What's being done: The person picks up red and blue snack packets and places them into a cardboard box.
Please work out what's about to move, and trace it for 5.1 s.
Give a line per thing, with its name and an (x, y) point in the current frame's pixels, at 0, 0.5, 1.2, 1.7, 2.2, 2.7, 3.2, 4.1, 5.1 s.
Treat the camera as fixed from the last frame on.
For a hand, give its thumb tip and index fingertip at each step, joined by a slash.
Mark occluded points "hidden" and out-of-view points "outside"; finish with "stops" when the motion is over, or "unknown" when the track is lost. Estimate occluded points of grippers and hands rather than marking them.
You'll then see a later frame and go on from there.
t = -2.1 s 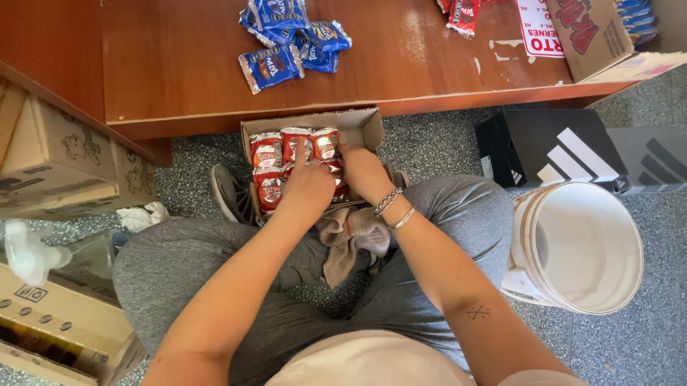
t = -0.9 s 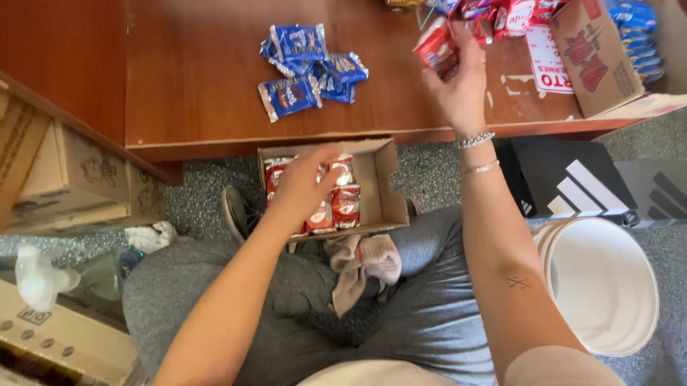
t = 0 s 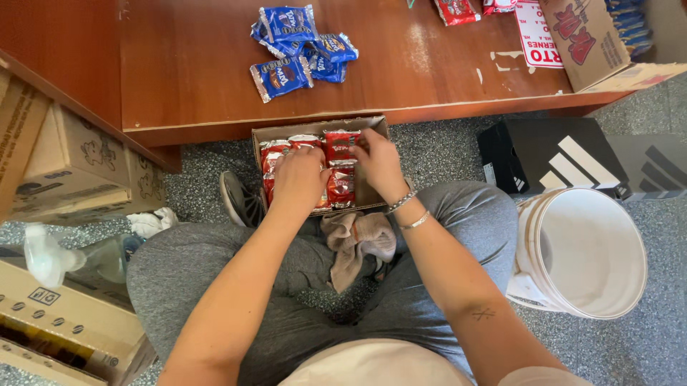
red snack packet: (457, 11) (457, 11) (453, 6) (430, 58) (342, 192) (344, 190) (350, 196) stops
blue snack packet: (281, 76) (281, 76) (281, 76) (281, 76) (281, 76) (281, 76) (295, 79) (366, 148) (370, 156)
left hand: (328, 173)/(322, 163) (336, 177)/(335, 161) (340, 188)/(343, 171) (312, 153)/(313, 143) (306, 150)/(306, 141) (334, 197)/(334, 198) (297, 98)/(286, 65) (362, 152)/(354, 132) (364, 154)/(359, 142)
right hand: (351, 148)/(357, 142) (343, 151)/(349, 145) (437, 19)/outside (427, 70)/(438, 53) (350, 182)/(341, 167) (342, 188)/(354, 175) (371, 134)/(375, 138) (387, 141)/(391, 141) (400, 139)/(400, 136)

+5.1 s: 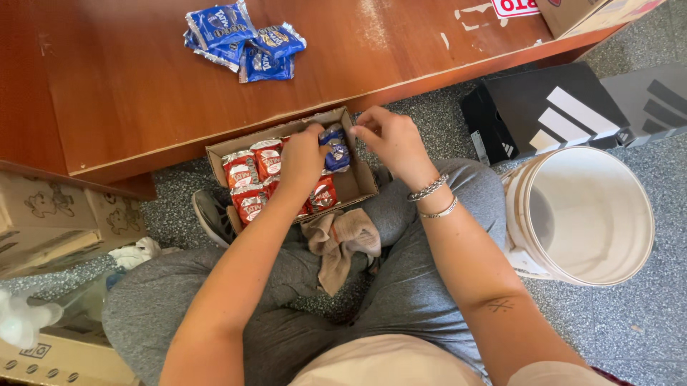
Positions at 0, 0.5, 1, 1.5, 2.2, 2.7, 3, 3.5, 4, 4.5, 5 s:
blue snack packet: (220, 24) (220, 24) (220, 24) (220, 25) (339, 168) (334, 144) (334, 144) hidden hidden hidden hidden
blue snack packet: (267, 65) (267, 65) (267, 65) (267, 65) (267, 65) (267, 65) (267, 65) (341, 153) (339, 142) (333, 145) (333, 145)
blue snack packet: (223, 51) (223, 51) (223, 51) (223, 51) (223, 51) (223, 51) (223, 51) (223, 51) (223, 51) (223, 51) (300, 112)
left hand: (329, 148)/(322, 136) (337, 166)/(329, 167) (346, 175)/(339, 174) (302, 64)/(287, 31) (329, 165)/(342, 160) (343, 175)/(335, 174) (324, 106)/(309, 109) (327, 166)/(347, 138) (329, 151)/(332, 146) (291, 77)/(280, 78) (309, 133)/(290, 99)
right hand: (359, 128)/(359, 123) (359, 127)/(359, 124) (358, 125)/(358, 124) (367, 116)/(367, 124) (369, 111)/(366, 117) stops

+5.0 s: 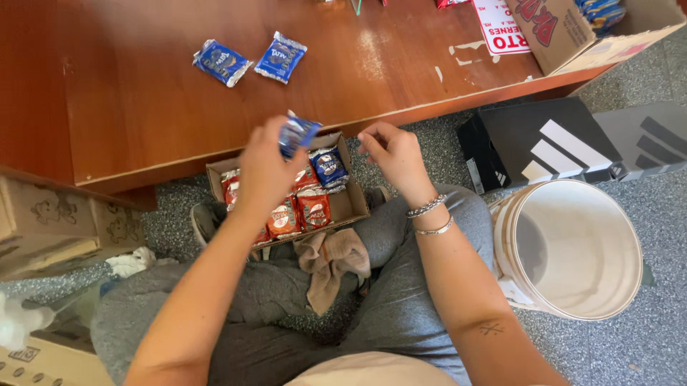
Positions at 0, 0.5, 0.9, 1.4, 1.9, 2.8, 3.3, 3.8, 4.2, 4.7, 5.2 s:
blue snack packet: (297, 134) (335, 164) (335, 171) (335, 171) hidden hidden hidden hidden hidden hidden hidden
blue snack packet: (280, 58) (280, 58) (280, 58) (343, 95) (346, 164) (334, 165) hidden hidden hidden hidden hidden
blue snack packet: (222, 62) (222, 62) (222, 62) (222, 62) (222, 62) (273, 92) (357, 174) (328, 166) (338, 171) (317, 167) (317, 167)
left hand: (305, 154)/(289, 122) (348, 183)/(327, 160) (343, 151)/(327, 147) (332, 113)/(323, 70) (345, 173)/(325, 148) (265, 109)/(256, 81) (326, 176)/(345, 157) (324, 159)/(316, 145) (333, 163)/(332, 151) (225, 160)/(214, 168) (222, 170)/(199, 175)
right hand: (363, 136)/(361, 142) (363, 142)/(357, 149) (363, 138)/(360, 147) (378, 127)/(376, 138) (374, 133)/(370, 139) (373, 132)/(372, 142) (347, 161)/(341, 152) (357, 157)/(369, 163) (347, 197)/(366, 206) (336, 201)/(362, 167) (324, 182)/(317, 176)

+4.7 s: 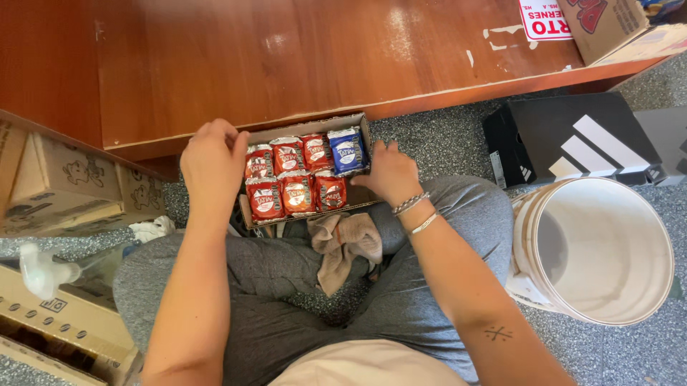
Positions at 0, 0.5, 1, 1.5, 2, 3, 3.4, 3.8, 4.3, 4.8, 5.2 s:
small cardboard display box: (305, 172) (304, 173) (309, 170) (269, 160) (179, 109) (178, 96) stops
blue snack packet: (348, 150) (348, 150) (348, 150) (348, 150) (348, 150) (184, 35) (208, 31) (209, 39) (172, 29) stops
left hand: (245, 136)/(234, 142) (243, 145)/(220, 149) (252, 162)/(246, 168) (177, 172)/(181, 185) (98, 155)/(122, 177) (152, 24)/(161, 23) (190, 33)/(198, 30) (209, 49)/(215, 48) (240, 74)/(243, 80) (224, 107)/(242, 89) (176, 168)/(157, 120)
right hand: (353, 184)/(381, 152) (341, 165)/(335, 158) (372, 185)/(385, 192) (365, 144)/(396, 150) (255, 46)/(284, 34) (357, 106)/(355, 115) (359, 111)/(357, 120) (358, 115)/(354, 123) (243, 165)/(224, 133) (218, 169)/(188, 129) (248, 173)/(221, 136)

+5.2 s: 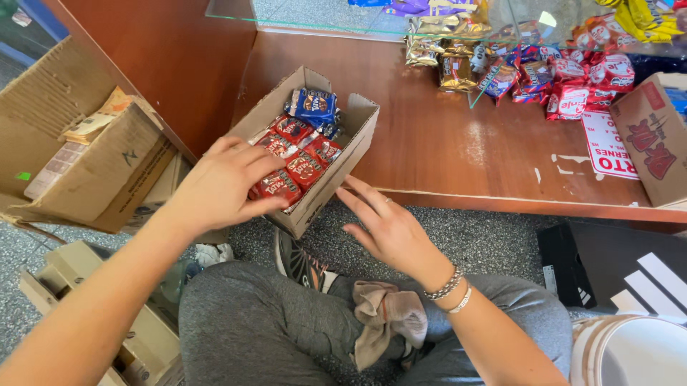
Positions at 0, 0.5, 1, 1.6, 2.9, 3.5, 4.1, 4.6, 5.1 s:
small cardboard display box: (295, 148) (295, 148) (295, 148) (295, 148) (271, 56) (279, 72) stops
cardboard box of blue cookie packs: (655, 139) (655, 139) (655, 139) (655, 139) (655, 139) (655, 139) (655, 139) outside outside
blue snack packet: (312, 104) (327, 105) (319, 98) (317, 101) hidden hidden hidden hidden hidden
left hand: (287, 205)/(284, 165) (313, 110)/(326, 108) (328, 124)/(332, 126) (307, 221)/(287, 177) (315, 83)/(280, 54) (367, 193)/(374, 161) (385, 233)/(389, 220) (381, 230)/(385, 221) (385, 240)/(380, 240)
right hand: (344, 224)/(334, 189) (387, 244)/(379, 223) (389, 242)/(386, 234) (389, 245)/(385, 239) (386, 249)/(382, 240) (406, 235)/(411, 230) (595, 157)/(651, 154) (669, 171)/outside outside

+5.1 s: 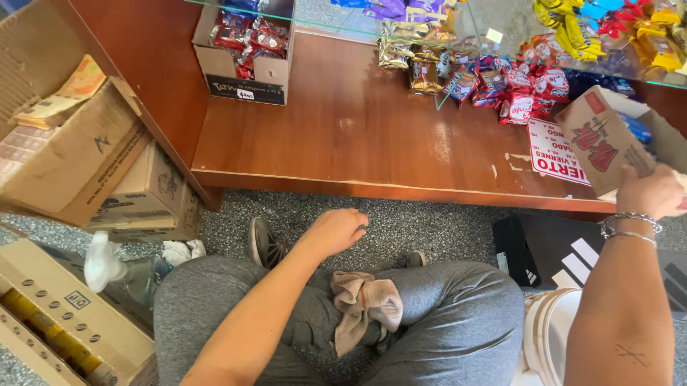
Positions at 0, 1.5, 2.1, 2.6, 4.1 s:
small cardboard display box: (247, 48) (247, 48) (247, 48) (247, 48) (353, 62)
cardboard box of blue cookie packs: (623, 145) (362, 227) (353, 224) (356, 229) (373, 231)
left hand: (361, 231)/(356, 232) (308, 197)/(297, 177) (288, 199)/(290, 190) (300, 213)/(285, 189) (374, 91)/(388, 83)
right hand: (626, 164)/(650, 174) (419, 268)/(439, 238) (398, 198)/(405, 185) (419, 219)/(418, 221) (422, 221)/(415, 210)

